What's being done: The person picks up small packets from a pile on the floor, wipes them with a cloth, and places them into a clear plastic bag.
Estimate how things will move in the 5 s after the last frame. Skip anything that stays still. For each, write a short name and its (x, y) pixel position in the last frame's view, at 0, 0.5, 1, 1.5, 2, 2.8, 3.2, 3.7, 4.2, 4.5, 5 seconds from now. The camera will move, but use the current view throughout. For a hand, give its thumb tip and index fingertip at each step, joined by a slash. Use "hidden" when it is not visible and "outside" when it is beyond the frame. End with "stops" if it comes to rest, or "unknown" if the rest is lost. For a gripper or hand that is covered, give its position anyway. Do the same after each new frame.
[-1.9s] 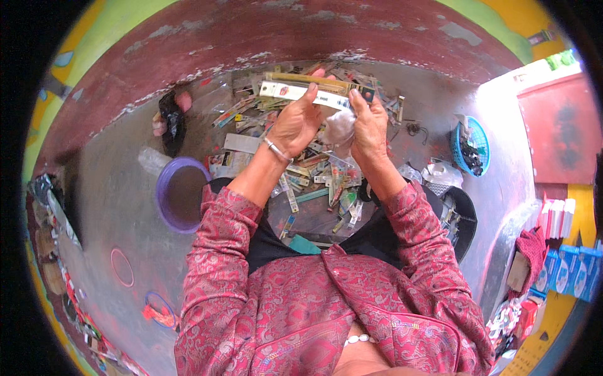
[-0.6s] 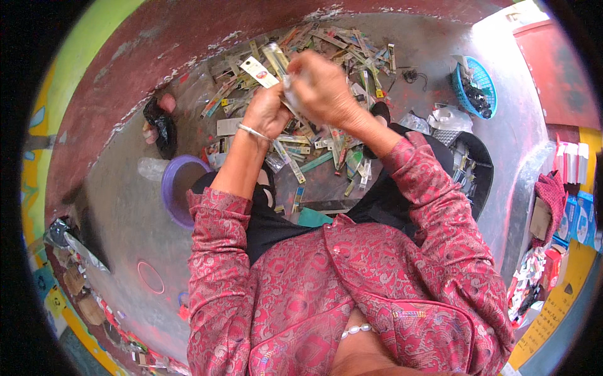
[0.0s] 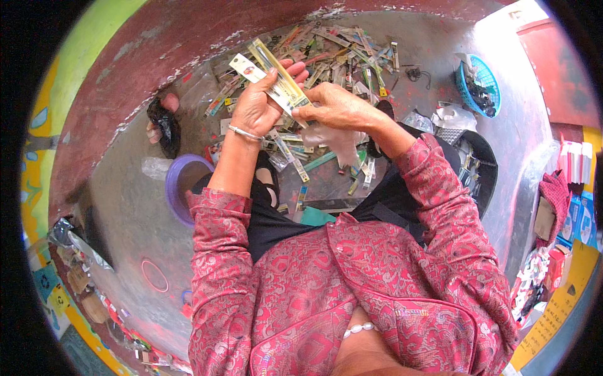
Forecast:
white wiping cloth: (334, 141) (370, 113) (297, 91) (327, 96) (325, 117) (311, 79) (326, 107) (343, 142) (328, 160) (327, 78) (348, 100)
bunch of long yellow and white packets: (273, 80) (273, 74) (272, 78) (266, 96) (294, 122) (304, 120) (290, 118) (277, 69) (272, 96) (292, 107) (282, 95)
left hand: (273, 66)/(288, 62) (275, 63)/(293, 58) (290, 77)/(298, 69) (270, 85)/(280, 83) (299, 109)/(308, 115) (317, 125)/(325, 125) (299, 105)/(315, 115) (242, 74)/(265, 92) (287, 86)/(300, 75) (308, 104)/(315, 96) (291, 84)/(305, 79)
right hand: (298, 111)/(304, 109) (319, 103)/(320, 84) (308, 68)/(310, 64) (308, 62)/(314, 72) (300, 83)/(296, 84) (313, 60)/(316, 51) (330, 80)/(304, 67) (314, 104)/(319, 113) (295, 123)/(298, 133) (321, 53)/(324, 57) (332, 54)/(340, 76)

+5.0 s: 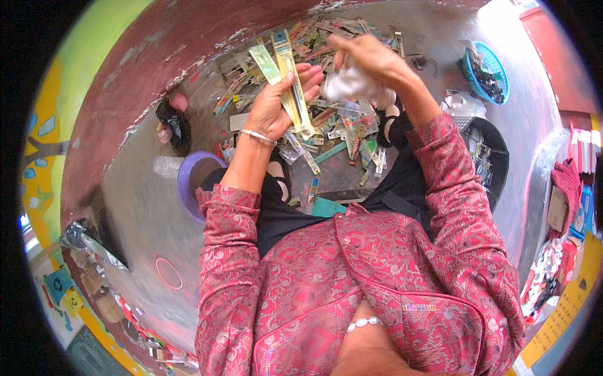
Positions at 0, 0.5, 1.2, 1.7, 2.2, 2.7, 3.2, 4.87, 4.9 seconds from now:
white wiping cloth: (352, 86) (343, 123) (338, 129) (357, 70) (352, 89) (348, 104) (345, 117) (319, 77) (320, 71)
bunch of long yellow and white packets: (286, 85) (286, 83) (272, 80) (223, 84) (206, 105) (215, 101) (221, 94) (258, 78) (261, 79)
left hand: (295, 73)/(308, 68) (284, 66)/(308, 62) (268, 59)/(286, 60) (215, 67)/(223, 62) (198, 85)/(204, 81) (207, 83)/(214, 79) (216, 73)/(225, 69) (279, 64)/(278, 67) (286, 68)/(283, 70)
right hand: (333, 42)/(344, 63) (307, 102)/(313, 105) (300, 102)/(311, 101) (334, 53)/(340, 51) (305, 117)/(307, 111) (302, 123)/(304, 120) (326, 101)/(325, 101) (319, 36)/(322, 43) (316, 32)/(321, 37)

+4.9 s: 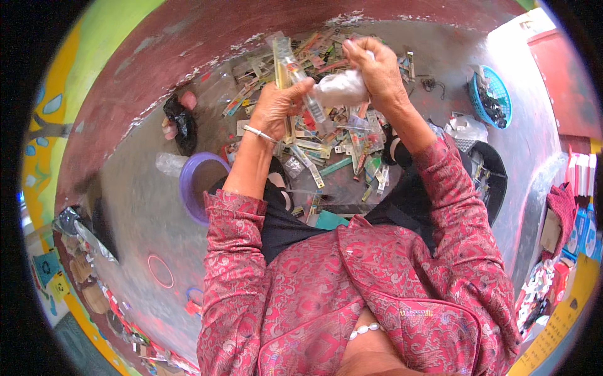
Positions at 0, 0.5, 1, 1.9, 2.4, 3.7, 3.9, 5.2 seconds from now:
white wiping cloth: (341, 88) (375, 58) (371, 69) (372, 112) hidden hidden hidden (353, 112)
bunch of long yellow and white packets: (283, 89) (313, 93) (274, 86) (255, 79) (245, 95) (348, 84) (350, 87) (301, 63)
clear packet with barcode label: (301, 85) (333, 107) (300, 89) (302, 109) (289, 84) (356, 116) (355, 116) (325, 83)
left hand: (308, 82)/(304, 83) (342, 118)/(333, 112) (312, 91)/(304, 90) (274, 72)/(283, 78) (255, 69)/(268, 70) (358, 116)/(355, 114) (353, 121)/(353, 117) (318, 77)/(314, 81)
right hand: (342, 51)/(345, 55) (401, 16)/(399, 20) (370, 38)/(371, 46) (342, 67)/(345, 73) (343, 84)/(343, 74) (368, 49)/(365, 38) (389, 33)/(390, 24) (331, 64)/(338, 70)

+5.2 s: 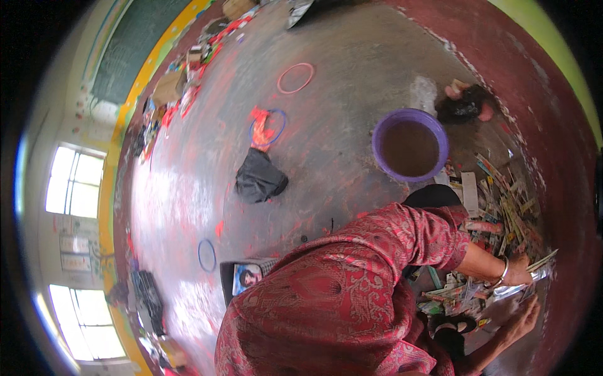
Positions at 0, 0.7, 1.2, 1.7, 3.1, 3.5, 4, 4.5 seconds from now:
white wiping cloth: (499, 312) (481, 308) (487, 325) (488, 321) hidden (484, 304) (476, 288) (480, 261)
bunch of long yellow and white packets: (537, 264) (543, 263) (532, 197) (530, 248) (530, 234) (533, 252) (531, 249) (540, 228)
clear packet with barcode label: (520, 285) (547, 268) (525, 279) (526, 273) (535, 245) (538, 264) (535, 263) hidden
left hand: (526, 280)/(522, 274) (536, 274)/(537, 255) (553, 208)/(547, 215) (537, 270)/(533, 274) (547, 236)/(549, 246) (531, 276)/(545, 267) (547, 260)/(545, 271) (539, 246)/(534, 258)
right hand: (535, 296)/(529, 298) (513, 286)/(510, 282) (505, 303)/(499, 304) (512, 293)/(504, 293) (510, 304)/(511, 304) (512, 283)/(507, 281) (506, 271)/(508, 263) (510, 251)/(512, 245)

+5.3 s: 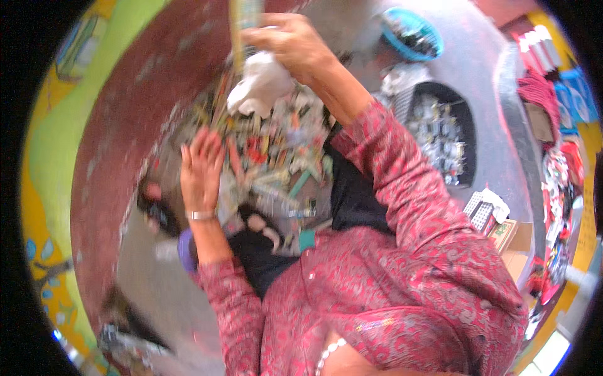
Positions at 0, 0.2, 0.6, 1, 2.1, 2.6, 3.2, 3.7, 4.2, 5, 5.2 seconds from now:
white wiping cloth: (259, 85) (393, 60) (415, 163) (394, 160) (385, 168) (423, 130) (235, 155) (232, 148) (254, 134) (291, 106) (302, 94)
bunch of long yellow and white packets: (243, 28) outside (406, 122) (384, 129) (375, 124) hidden hidden hidden hidden hidden hidden
left hand: (183, 147)/(204, 130) (199, 143)/(209, 134) (215, 150)/(222, 141) (226, 148)/(232, 143) (231, 151)/(239, 145) (167, 169)/(174, 169) (215, 154)/(230, 138) (224, 148)/(229, 142) (221, 156)/(225, 150) (209, 165)/(211, 160) (215, 165)/(217, 160)
right hand: (250, 45)/(248, 48) (402, 16)/(397, 16) (408, 132)/(407, 133) (387, 141)/(391, 141) (383, 148)/(386, 148) (416, 105)/(421, 109) (237, 142)/(217, 128) (213, 133)/(220, 131) (241, 124)/(251, 130) (286, 94)/(286, 95) (278, 107)/(268, 101)

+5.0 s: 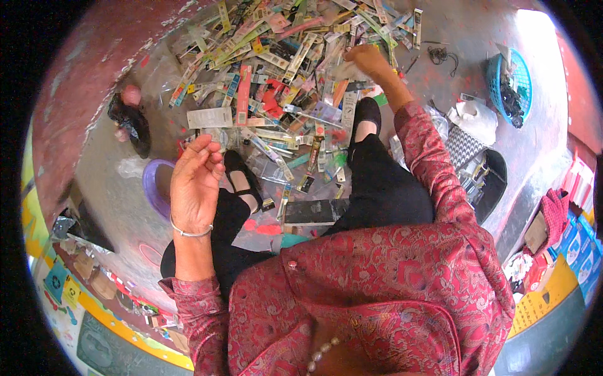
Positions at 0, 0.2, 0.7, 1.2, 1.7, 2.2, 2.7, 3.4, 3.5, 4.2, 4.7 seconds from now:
white wiping cloth: (345, 71) (365, 65) hidden hidden hidden hidden hidden hidden hidden hidden hidden
narrow blue packet: (300, 56) (300, 56) (294, 53) (302, 88) (313, 111) (317, 121) (324, 142) stops
narrow yellow packet: hidden hidden hidden (305, 42) (292, 102) (278, 116) (295, 122) stops
narrow pale packet: hidden hidden hidden hidden hidden hidden (298, 37) (283, 100) (301, 75) hidden hidden
left hand: (201, 152)/(206, 138) (212, 156)/(215, 142) (218, 158)/(223, 146) (223, 161)/(228, 151) (232, 160)/(238, 153) (233, 160)/(241, 152) (238, 160)/(243, 152) (243, 159)/(248, 151) (242, 159)/(248, 152) unknown
right hand: (348, 54)/(346, 54) (327, 63)/(317, 46) (307, 79)/(307, 74) (310, 64)/(319, 61) (305, 93)/(306, 89) (299, 120)/(302, 114) (311, 44)/(314, 38) (309, 107)/(300, 96) (323, 89)/(308, 69) (339, 90)/(340, 90) (372, 63)/(374, 56)

